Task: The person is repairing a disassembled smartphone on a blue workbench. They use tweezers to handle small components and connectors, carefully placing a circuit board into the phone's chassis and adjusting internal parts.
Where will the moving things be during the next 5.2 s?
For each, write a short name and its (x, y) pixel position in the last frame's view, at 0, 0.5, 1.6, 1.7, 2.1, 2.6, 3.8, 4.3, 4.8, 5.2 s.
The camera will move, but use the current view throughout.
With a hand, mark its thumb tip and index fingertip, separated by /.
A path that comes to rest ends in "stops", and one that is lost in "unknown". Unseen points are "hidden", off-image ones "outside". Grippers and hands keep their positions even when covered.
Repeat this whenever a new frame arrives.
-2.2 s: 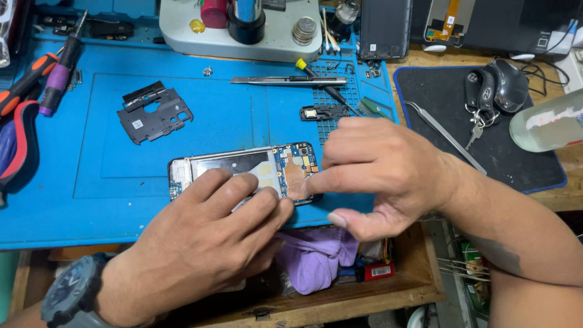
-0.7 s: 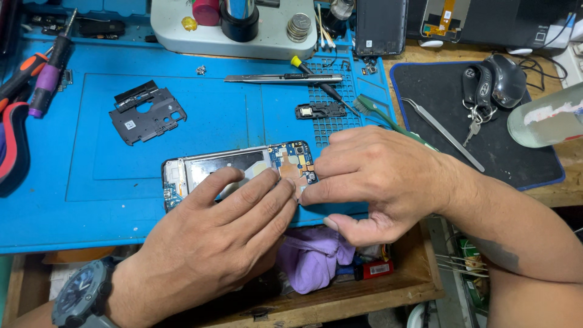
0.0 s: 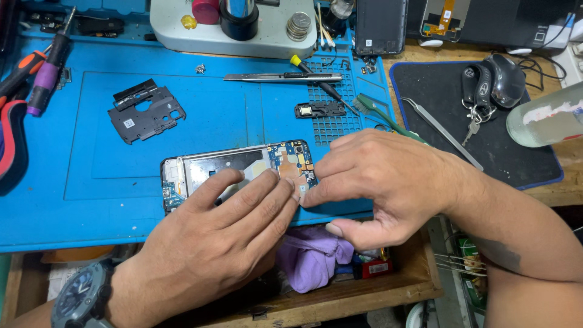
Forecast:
curved metal tweezers: (443, 133) (443, 133) (362, 167) (345, 183) (355, 188) (352, 188) (357, 187) (357, 186) (349, 218) (346, 215)
left hand: (271, 242)/(289, 196) (274, 237)/(294, 189) (269, 224)/(293, 186) (269, 225)/(292, 189) (271, 225)/(290, 189) (276, 226)/(292, 191) (275, 226)/(295, 188) stops
right hand: (338, 232)/(311, 206) (382, 71)/(389, 63) (357, 169)/(357, 155) (341, 185)/(341, 172) (341, 205)/(330, 191) (340, 205)/(327, 191) (342, 197)/(337, 184) (339, 198)/(337, 187) (329, 216)/(318, 194) (329, 216)/(321, 190)

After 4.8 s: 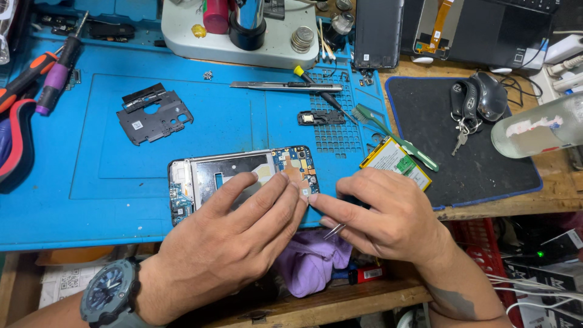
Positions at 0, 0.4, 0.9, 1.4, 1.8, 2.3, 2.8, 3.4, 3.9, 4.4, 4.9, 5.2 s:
curved metal tweezers: (344, 223) (342, 220) (335, 222) (333, 219) (333, 220) (333, 220) (335, 219) (332, 216) (360, 204) (342, 195) (334, 193) (337, 189)
left hand: (275, 232)/(298, 192) (274, 234)/(297, 192) (276, 232)/(297, 192) (275, 231)/(297, 190) (275, 231)/(298, 191) (277, 233)/(298, 193) (277, 232)/(298, 194) (276, 233)/(297, 193) (274, 237)/(299, 194) (261, 227)/(238, 167) (244, 220)/(223, 163) (243, 218)/(227, 159)
right hand: (325, 221)/(315, 199) (326, 221)/(319, 196) (329, 222)/(318, 200) (330, 224)/(317, 200) (327, 222)/(318, 200) (327, 223)/(318, 201) (325, 223)/(318, 202) (327, 224)/(318, 202) (326, 217)/(330, 178) (309, 242)/(313, 168) (305, 245)/(312, 171) (303, 236)/(326, 166)

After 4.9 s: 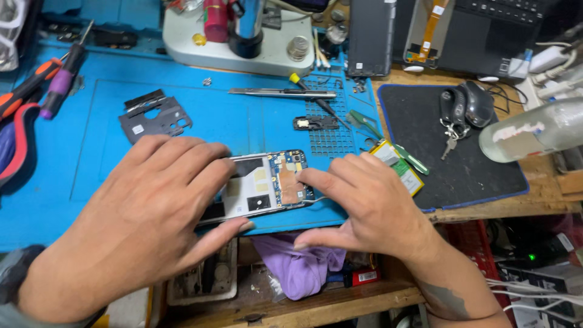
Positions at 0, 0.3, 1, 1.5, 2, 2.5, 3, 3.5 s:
curved metal tweezers: (328, 197) (331, 193) (345, 190) (431, 191) (455, 33) (424, 47) (415, 47) (388, 62)
left hand: (241, 223)/(221, 167) (240, 220)/(225, 163) (231, 228)/(219, 163) (42, 138)/(75, 129) (99, 100)/(112, 146) (146, 175)/(107, 175) (163, 147)/(118, 106) (149, 134)/(111, 95)
right hand: (300, 247)/(307, 175) (298, 238)/(320, 171) (307, 242)/(333, 173) (435, 249)/(454, 231) (434, 27)/(464, 11) (411, 52)/(422, 35) (408, 48)/(415, 36) (376, 64)/(384, 51)

